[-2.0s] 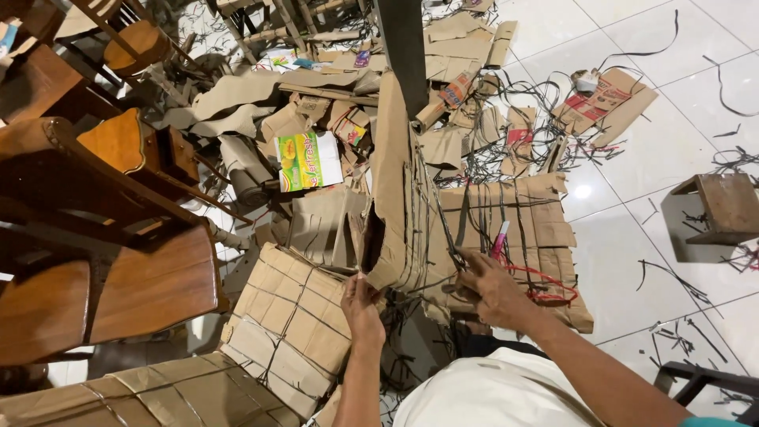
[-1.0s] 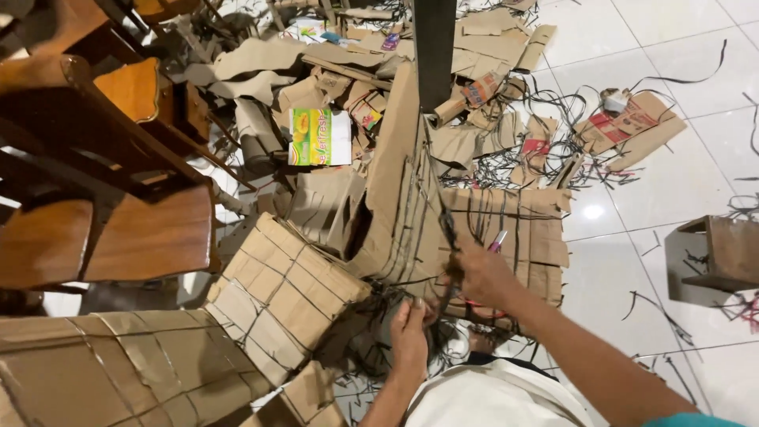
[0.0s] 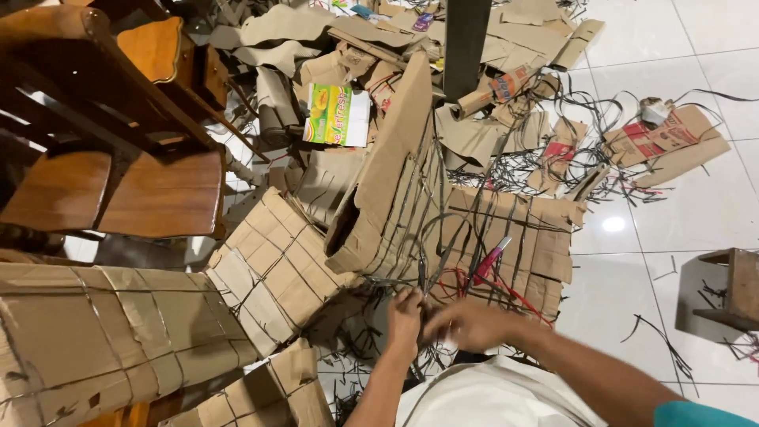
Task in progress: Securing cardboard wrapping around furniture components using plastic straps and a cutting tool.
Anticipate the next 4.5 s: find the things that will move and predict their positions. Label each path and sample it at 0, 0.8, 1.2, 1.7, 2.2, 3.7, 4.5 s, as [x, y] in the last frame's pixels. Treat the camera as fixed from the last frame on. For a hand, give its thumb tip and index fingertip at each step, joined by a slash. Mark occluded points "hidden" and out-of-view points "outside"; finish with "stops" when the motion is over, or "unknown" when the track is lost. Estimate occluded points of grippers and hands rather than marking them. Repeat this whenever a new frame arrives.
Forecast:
long black plastic strap: [427, 282] [424, 264] [471, 135] [470, 149] [460, 144] [403, 285] [377, 283]
left hand: [419, 294]/[421, 304] [406, 334]/[403, 351] [385, 317]/[381, 334] [300, 286]/[310, 271] [280, 320]/[294, 327] [391, 266]/[396, 286] [365, 296]/[371, 320]
right hand: [453, 337]/[423, 339] [443, 179]/[432, 194] [477, 155]/[462, 145] [473, 177]/[465, 156] [481, 179]/[470, 159] [398, 328]/[398, 330] [380, 271]/[387, 287]

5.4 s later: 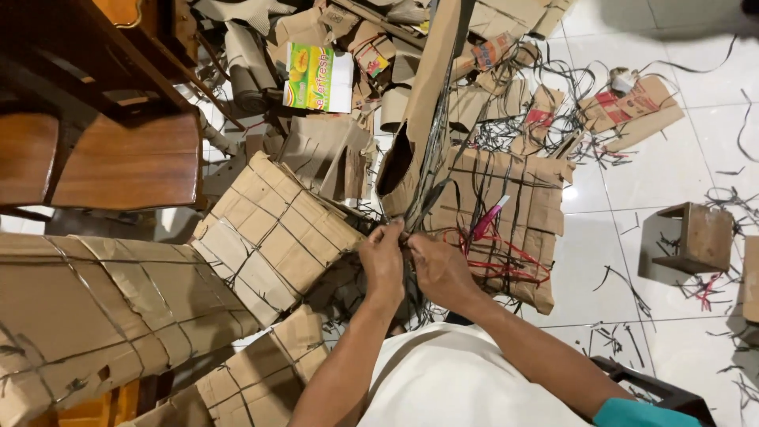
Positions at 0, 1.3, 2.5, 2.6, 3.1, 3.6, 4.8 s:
long black plastic strap: [407, 235] [401, 226] [398, 222] [397, 224] [392, 227] [387, 222] [391, 235]
left hand: [398, 226]/[402, 244] [399, 235]/[404, 228] [375, 225]/[383, 225] [378, 225]/[386, 225] [382, 224]/[390, 227] [367, 230]/[374, 223] [385, 239]/[387, 241]
right hand: [408, 255]/[422, 266] [402, 221]/[409, 212] [430, 244]/[442, 247] [423, 246]/[433, 253] [401, 240]/[401, 249] [409, 217]/[400, 227] [404, 247]/[397, 255]

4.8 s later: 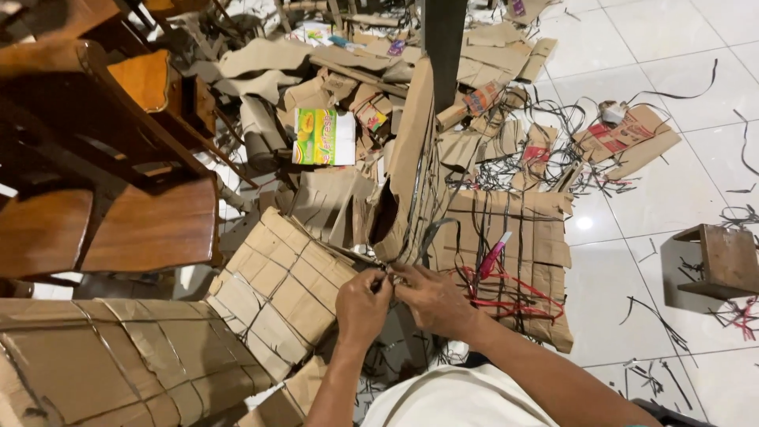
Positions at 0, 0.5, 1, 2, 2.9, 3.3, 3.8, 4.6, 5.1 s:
pink utility knife with red cord: [493, 255] [493, 255] [493, 255] [493, 255] [493, 255] [493, 255] [493, 255] [493, 255] [499, 239]
long black plastic strap: [389, 275] [387, 270] [386, 269] [388, 271] [394, 267] [390, 268] [396, 259] [400, 277] [426, 252]
left hand: [384, 280]/[386, 282] [382, 279]/[390, 280] [376, 271]/[381, 269] [385, 270]/[369, 249] [374, 265]/[375, 268] [375, 263]/[380, 273] [372, 263]/[380, 279] [387, 273]/[396, 281] [376, 284]/[379, 295]
right hand: [401, 287]/[395, 295] [390, 266]/[391, 278] [390, 265]/[390, 269] [390, 266]/[388, 268] [417, 237]/[414, 251] [396, 260]/[391, 277] [411, 242]/[412, 259] [410, 294]/[390, 275] [501, 243]/[496, 255]

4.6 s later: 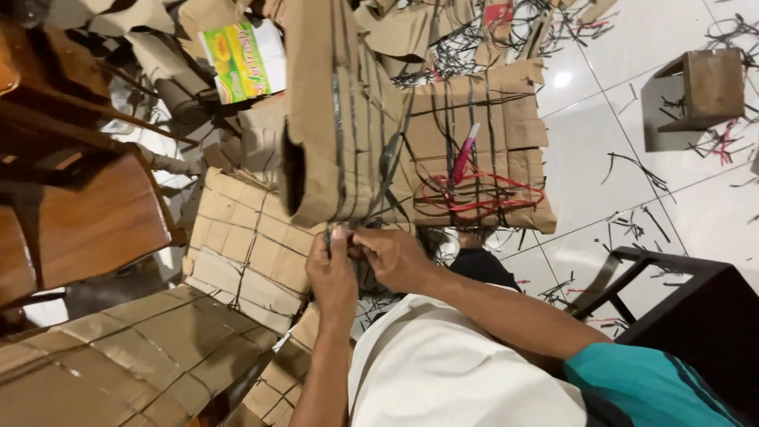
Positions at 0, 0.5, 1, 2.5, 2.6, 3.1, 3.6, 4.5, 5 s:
pink utility knife with red cord: [464, 155] [465, 144] [468, 145] [361, 231] [361, 236] [396, 253] [522, 221] [758, 149] outside
long black plastic strap: [353, 231] [381, 188] [380, 172] [335, 242] [339, 245] [374, 237] [488, 194] [701, 113] [758, 10]
left hand: [337, 233]/[350, 238] [331, 245]/[339, 253] [327, 233]/[341, 249] [323, 255]/[342, 257] [333, 264]/[350, 269] [346, 279]/[364, 295] [426, 242]/[424, 239] [473, 137]/[475, 133] [426, 11]/[419, 19]
right hand: [371, 245]/[342, 233] [467, 148]/[464, 162] [457, 149]/[467, 160] [374, 242]/[374, 236] [367, 247]/[371, 243] [373, 276]/[362, 250] [494, 237]/[491, 230] [736, 169]/[743, 160] outside

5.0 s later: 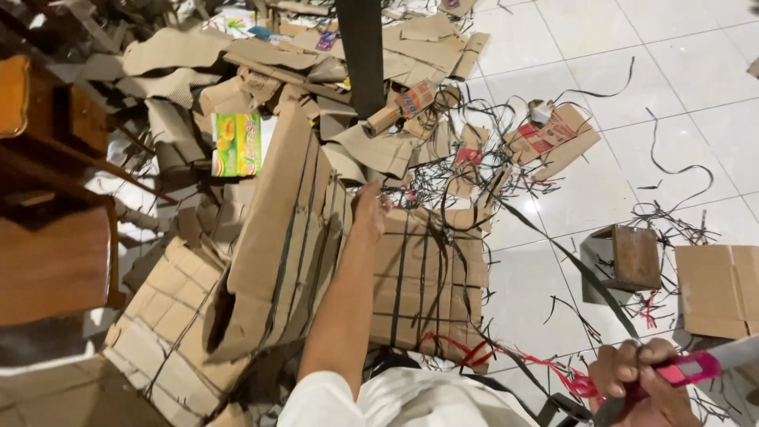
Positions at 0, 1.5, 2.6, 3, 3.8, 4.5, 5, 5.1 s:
pink utility knife with red cord: [688, 369] [487, 250] [365, 327] [328, 347] [492, 251] [630, 153] [538, 233] [550, 180]
long black plastic strap: [587, 275] [511, 307] [328, 346] [324, 365] [480, 310] [522, 236] [506, 273] [492, 273]
left hand: [381, 179]/[378, 179] [510, 309]/[514, 319] [299, 353]/[296, 345] [304, 370]/[302, 361] [478, 334]/[451, 307] [448, 294]/[448, 288] [504, 307]/[504, 308] [466, 338]/[468, 336]
right hand: [641, 373]/[647, 363] [476, 271]/[464, 275] [357, 344]/[365, 344] [333, 362]/[340, 364] [482, 272]/[479, 272] [603, 175]/[593, 176] [528, 243]/[530, 251] [534, 194]/[535, 200]

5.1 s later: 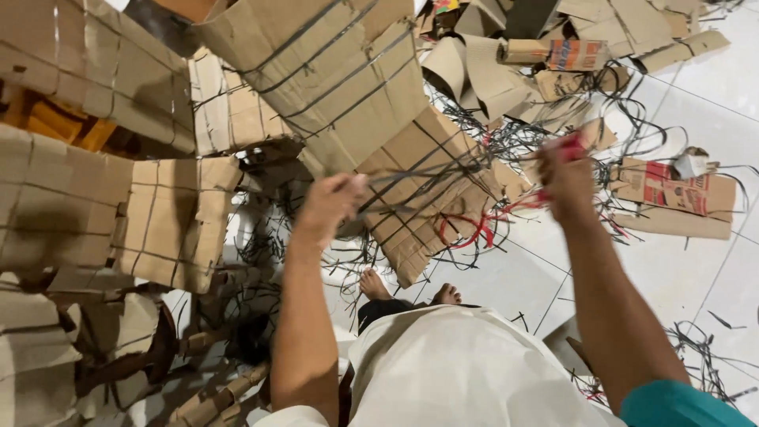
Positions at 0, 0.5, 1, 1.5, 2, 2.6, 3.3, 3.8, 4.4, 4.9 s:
pink utility knife with red cord: [569, 146] [564, 128] [532, 122] [548, 123] [594, 115] [580, 108] [532, 133] [715, 129] [463, 157] [698, 129]
long black plastic strap: [439, 172] [423, 102] [442, 165] [459, 139] [439, 128] [440, 69] [459, 153] [493, 125] [429, 160] [456, 127]
left hand: [367, 183]/[375, 191] [306, 173]/[314, 176] [422, 175]/[405, 134] [433, 150]/[446, 156] [334, 142]/[345, 142] [365, 145]/[368, 150] [421, 169]/[418, 178] [338, 131]/[334, 145] [417, 162]/[420, 164] [268, 143]/[271, 168]
right hand: [544, 148]/[540, 156] [535, 123]/[527, 130] [496, 128]/[493, 145] [515, 127]/[508, 140] [550, 140]/[540, 149] [543, 114]/[547, 117] [500, 139]/[500, 149] [699, 113]/[676, 140] [442, 162]/[435, 154] [681, 111]/[655, 132]

